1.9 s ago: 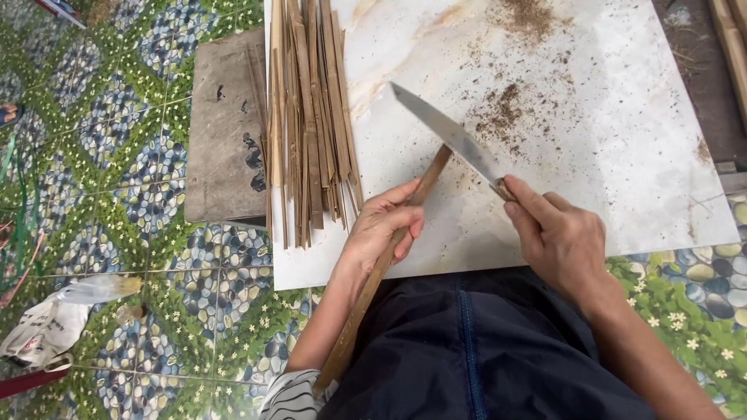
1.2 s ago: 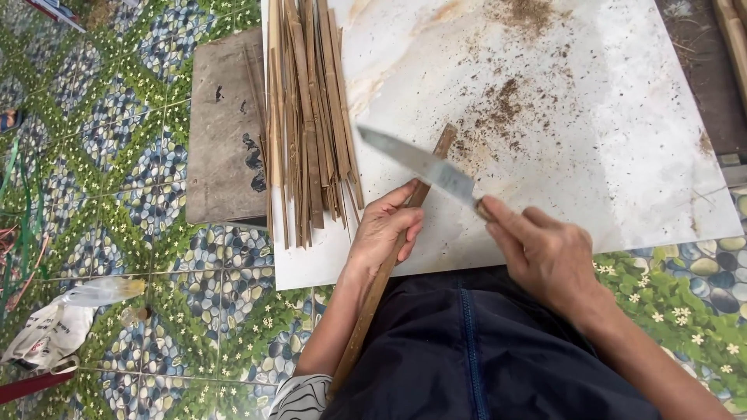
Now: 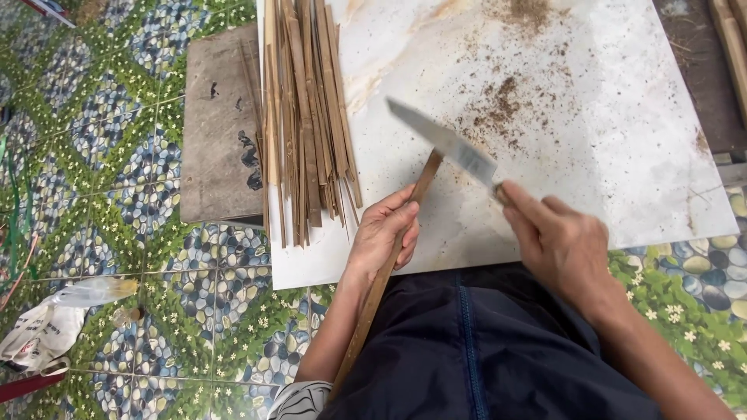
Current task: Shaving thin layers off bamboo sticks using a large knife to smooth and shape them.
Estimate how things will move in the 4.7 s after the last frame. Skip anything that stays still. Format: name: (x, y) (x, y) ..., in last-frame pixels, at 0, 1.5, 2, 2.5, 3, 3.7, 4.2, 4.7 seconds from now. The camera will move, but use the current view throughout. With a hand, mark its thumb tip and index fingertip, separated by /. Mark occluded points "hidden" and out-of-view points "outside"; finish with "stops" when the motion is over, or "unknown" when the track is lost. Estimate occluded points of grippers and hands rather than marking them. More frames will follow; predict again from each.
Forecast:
large steel knife: (463, 154) (449, 206) (457, 165) (450, 184) (454, 183) (435, 193) (456, 175) (450, 175)
flat brown bamboo strip: (388, 266) (391, 266) (387, 272) (383, 277) (376, 274) (353, 266) (338, 252) (326, 242)
left hand: (413, 204)/(419, 184) (413, 220)/(417, 193) (415, 219)/(419, 187) (411, 222)/(414, 196) (388, 256)/(405, 214) (387, 226)/(393, 227) (384, 217)/(388, 213) (375, 205)/(382, 211)
right hand: (510, 206)/(502, 184) (504, 252)/(494, 226) (507, 217)/(502, 193) (495, 225)/(488, 205) (494, 220)/(489, 201) (482, 230)/(473, 208) (501, 214)/(496, 196) (491, 217)/(487, 197)

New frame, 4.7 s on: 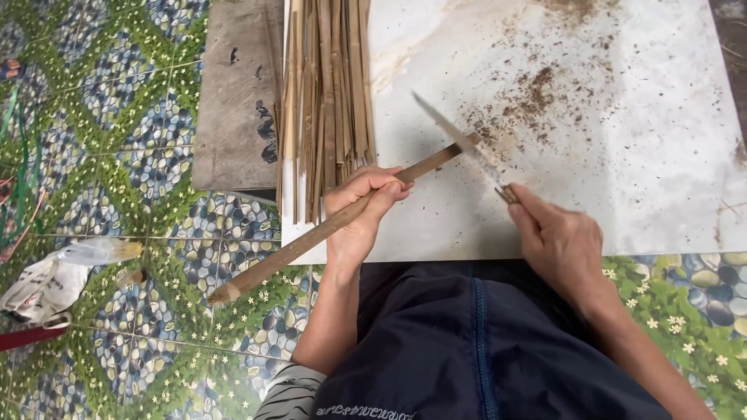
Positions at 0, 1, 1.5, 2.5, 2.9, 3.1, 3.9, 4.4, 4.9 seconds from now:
large steel knife: (477, 157) (476, 155) (488, 152) (482, 143) (456, 172) (475, 158) (481, 154) (484, 143) (511, 86)
flat brown bamboo strip: (343, 218) (342, 214) (343, 214) (342, 215) (343, 222) (346, 224) (348, 234) (400, 261) (417, 203)
left hand: (398, 183)/(405, 191) (398, 185)/(403, 190) (394, 188)/(400, 189) (376, 192)/(379, 193) (386, 194)/(390, 194) (391, 198)/(391, 194) (395, 204)/(394, 202) (403, 230)/(419, 186) (424, 188)/(438, 162)
right hand: (517, 206)/(514, 184) (520, 201)/(514, 182) (524, 197)/(520, 179) (520, 191)/(516, 170) (498, 212)/(488, 196) (518, 200)/(511, 188) (518, 196)/(513, 180) (519, 187)/(519, 172) (520, 160)/(522, 135)

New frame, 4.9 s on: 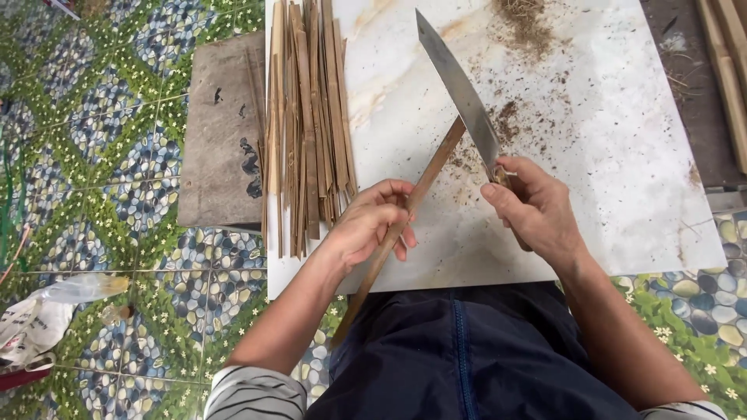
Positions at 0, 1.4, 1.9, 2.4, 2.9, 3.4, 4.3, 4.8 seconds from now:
large steel knife: (476, 124) (432, 114) (429, 128) (420, 124) (426, 97) (425, 136) stops
flat brown bamboo strip: (397, 229) (383, 189) (381, 201) (383, 209) (391, 199) (383, 209) stops
left hand: (402, 215)/(415, 191) (405, 184)/(412, 161) (405, 189)/(414, 167) (405, 192)/(412, 169) (411, 188)/(415, 163) (406, 197)/(416, 179) stops
right hand: (487, 189)/(488, 166) (460, 168)/(463, 108) (462, 169)/(464, 109) (451, 168)/(453, 114) (449, 149)/(454, 95) (454, 176)/(458, 116) (458, 180)/(460, 123) (460, 179)/(458, 130)

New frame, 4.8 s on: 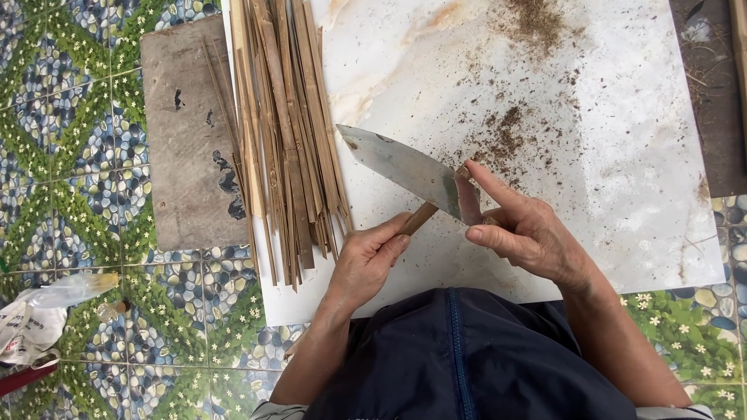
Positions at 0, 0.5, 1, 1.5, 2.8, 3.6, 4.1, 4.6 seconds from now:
large steel knife: (428, 180) (436, 155) (427, 179) (425, 168) (436, 148) (437, 157) (431, 180) (449, 147)
flat brown bamboo strip: (378, 257) (386, 252) (378, 259) (383, 259) (396, 256) (396, 258) (393, 258) (399, 255)
left hand: (405, 239)/(411, 213) (410, 240)/(414, 211) (405, 234)/(414, 209) (406, 234)/(414, 208) (415, 239)/(420, 209) (413, 240)/(418, 215) (414, 241)/(421, 216) (424, 241)/(426, 216)
right hand: (470, 233)/(465, 163) (469, 215)/(472, 159) (468, 232)/(466, 160) (460, 222)/(465, 161) (470, 214)/(473, 162) (478, 216)/(471, 161) (467, 229)/(467, 160) (478, 208)/(478, 154)

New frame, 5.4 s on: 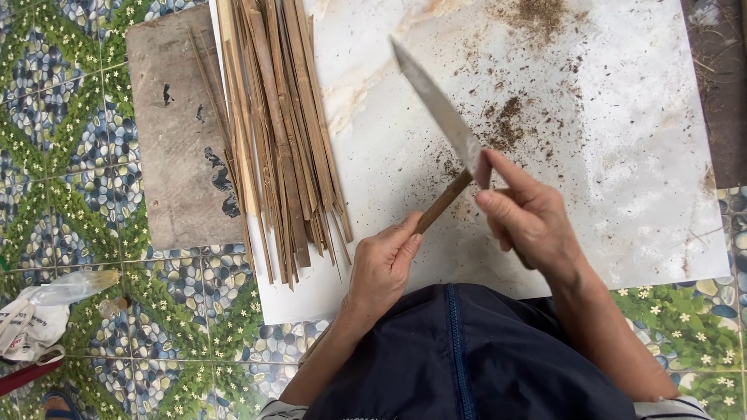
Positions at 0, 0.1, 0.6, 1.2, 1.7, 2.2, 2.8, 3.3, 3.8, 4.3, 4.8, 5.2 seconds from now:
large steel knife: (460, 136) (453, 143) (418, 204) (425, 200) (416, 206) (438, 152) (415, 206) (428, 161) (429, 201) (438, 169) (435, 193) (442, 167)
left hand: (417, 234)/(422, 208) (416, 232)/(422, 209) (415, 230)/(424, 219) (418, 235)/(423, 212) (417, 228)/(424, 244) (419, 233)/(422, 208) (415, 231)/(426, 229) (415, 232)/(419, 207) (409, 232)/(420, 215) (412, 232)/(421, 206) stops
right hand: (480, 193)/(478, 147) (476, 202)/(479, 145) (451, 241)/(471, 152) (459, 236)/(482, 148) (453, 243)/(474, 152) (466, 204)/(473, 151) (447, 243)/(472, 150) (453, 212)/(463, 153) (460, 242)/(451, 189) (466, 221)/(454, 175) (471, 231)/(454, 191) (476, 211)/(462, 173)

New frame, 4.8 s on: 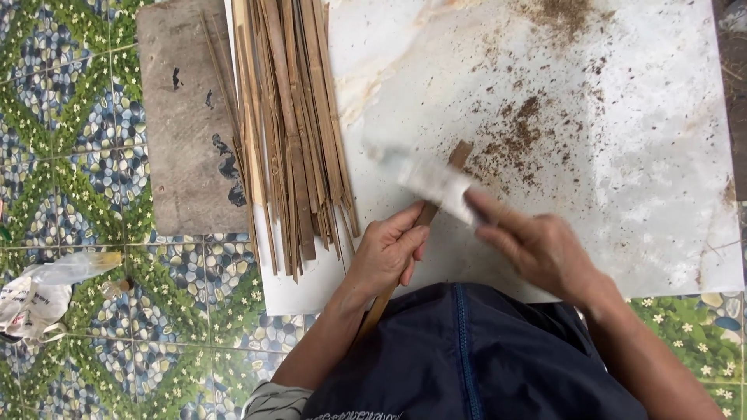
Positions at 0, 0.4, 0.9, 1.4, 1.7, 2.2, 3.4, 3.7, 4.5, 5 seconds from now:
large steel knife: (448, 190) (456, 164) (442, 202) (451, 181) (454, 176) (453, 184) (440, 208) (435, 206) (447, 176) (450, 179)
flat brown bamboo strip: (407, 247) (408, 248) (403, 248) (406, 247) (407, 249) (404, 248) (398, 263) (399, 253) stops
left hand: (422, 230)/(432, 207) (423, 232)/(431, 202) (419, 233)/(434, 212) (420, 231)/(432, 204) (421, 234)/(433, 205) (420, 233)/(430, 207) (423, 241)/(435, 230) (416, 229)/(430, 208) stops
right hand: (483, 231)/(467, 189) (488, 211)/(476, 171) (476, 238)/(461, 200) (481, 229)/(467, 187) (487, 222)/(475, 182) (489, 227)/(476, 188) (482, 255)/(467, 218) (474, 250)/(460, 214) (481, 233)/(469, 188) (482, 230)/(471, 182)

